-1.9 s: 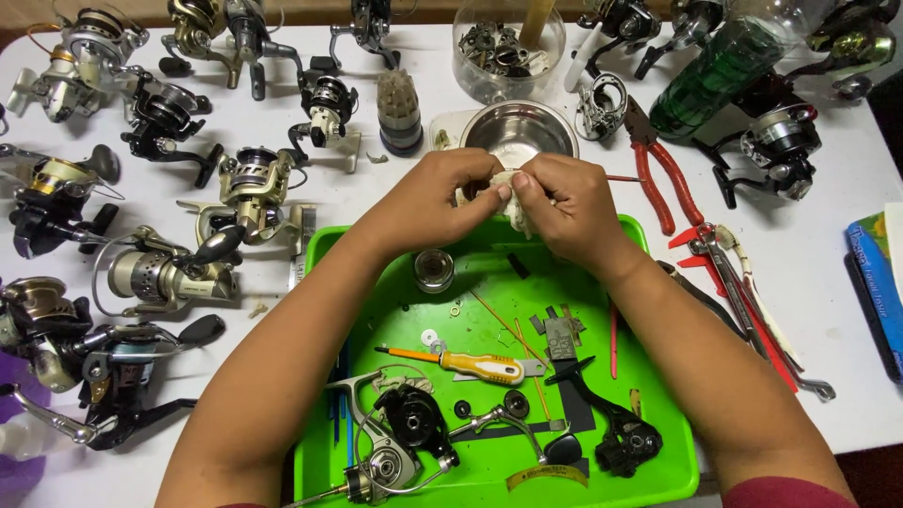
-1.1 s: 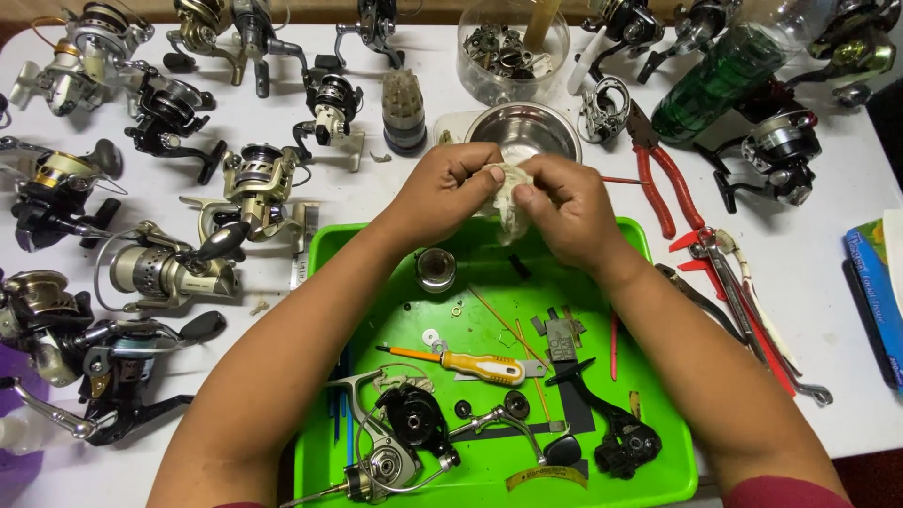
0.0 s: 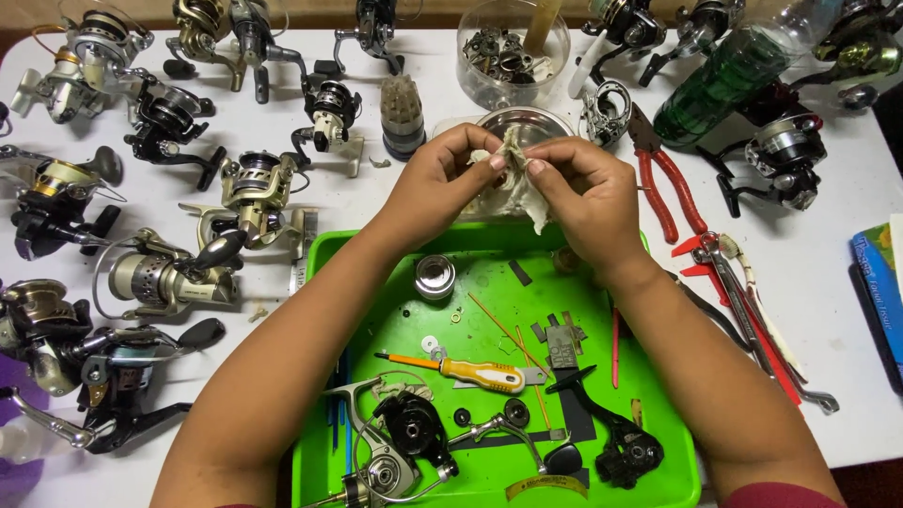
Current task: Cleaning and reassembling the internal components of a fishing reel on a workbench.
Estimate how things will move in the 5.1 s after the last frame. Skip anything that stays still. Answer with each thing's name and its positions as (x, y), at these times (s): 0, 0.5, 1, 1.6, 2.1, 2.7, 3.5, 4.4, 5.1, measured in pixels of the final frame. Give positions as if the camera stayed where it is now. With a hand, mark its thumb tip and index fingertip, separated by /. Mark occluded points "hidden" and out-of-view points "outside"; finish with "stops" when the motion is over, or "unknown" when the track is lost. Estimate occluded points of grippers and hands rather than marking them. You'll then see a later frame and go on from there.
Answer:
stained white cleaning cloth: (515, 181) (512, 177) (513, 181) (462, 146) (376, 173) (357, 211) (356, 220) (373, 232) (372, 232)
brown drag washer: hidden hidden hidden (571, 136) (579, 232) (507, 251) (430, 272) stops
left hand: (501, 162)/(503, 154) (499, 164)/(507, 133) (498, 149)/(505, 122) (455, 99)/(478, 95) (374, 118)/(361, 149) (344, 192)/(358, 185) (373, 196)/(383, 189) (381, 229)/(408, 198) (393, 212)/(413, 211)
right hand: (532, 160)/(525, 155) (531, 169)/(523, 155) (524, 165)/(525, 158) (581, 135)/(589, 132) (576, 220)/(566, 207) (493, 260)/(482, 255) (446, 268)/(440, 270) (539, 192)/(525, 183) (454, 347)/(447, 348)

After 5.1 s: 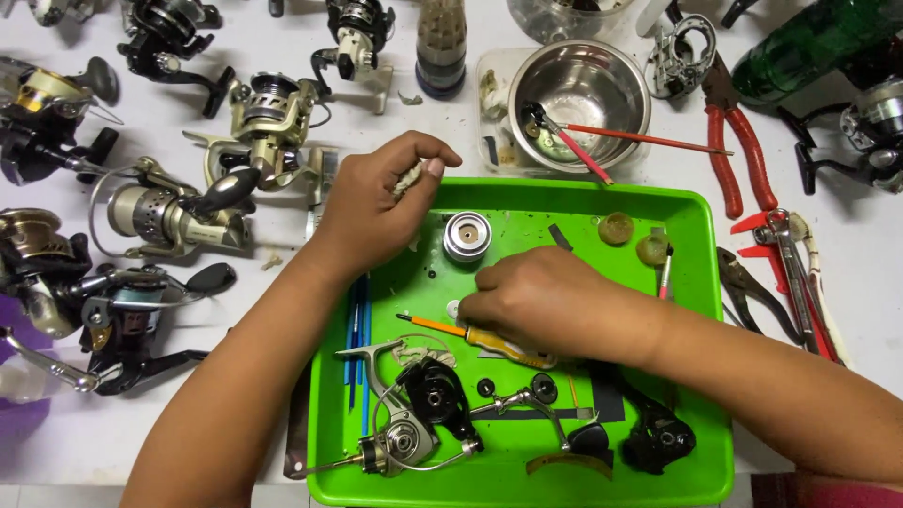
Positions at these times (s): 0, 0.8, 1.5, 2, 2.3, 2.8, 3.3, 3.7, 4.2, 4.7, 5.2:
stained white cleaning cloth: (408, 181) (408, 177) (425, 195) (420, 199) (418, 190) (424, 200) (426, 206) (427, 210) (416, 198) (395, 172) (397, 171)
silver metal washer: (463, 319) (475, 249) (488, 180) (481, 192) (479, 199) (480, 189) (485, 194) (484, 198) (496, 201) (467, 233) (466, 235)
left hand: (433, 159)/(456, 159) (432, 157)/(455, 154) (468, 190)/(475, 179) (472, 193)/(479, 177) (459, 177)/(469, 172) (469, 196)/(472, 195) (468, 194)/(475, 187) (477, 210)/(483, 186) (467, 196)/(467, 182) (437, 150)/(447, 149) (439, 152)/(450, 150)
right hand: (485, 314)/(477, 315) (508, 203)/(496, 193) (498, 192)/(493, 170) (494, 198)/(491, 206) (487, 199)/(485, 198) (497, 195)/(494, 193) (499, 206)/(498, 177) (495, 210)/(491, 167) (500, 207)/(484, 170) (475, 226)/(461, 223) (468, 231)/(464, 231)

